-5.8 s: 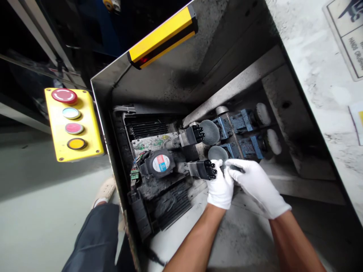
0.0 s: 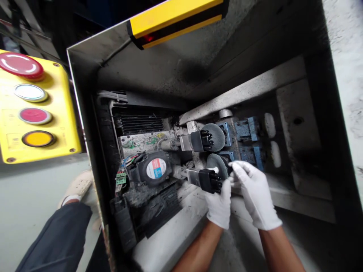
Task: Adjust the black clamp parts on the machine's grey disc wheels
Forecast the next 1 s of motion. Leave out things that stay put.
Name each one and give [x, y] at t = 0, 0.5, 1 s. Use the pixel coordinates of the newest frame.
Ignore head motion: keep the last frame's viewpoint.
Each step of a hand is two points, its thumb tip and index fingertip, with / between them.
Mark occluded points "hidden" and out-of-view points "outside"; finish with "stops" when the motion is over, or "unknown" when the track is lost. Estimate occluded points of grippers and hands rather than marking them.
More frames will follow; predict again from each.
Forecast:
left hand: [221, 179]/[216, 173] [220, 175]/[218, 165] [218, 179]/[214, 167]
right hand: [235, 163]/[233, 166] [224, 165]/[234, 175] [242, 162]/[242, 167]

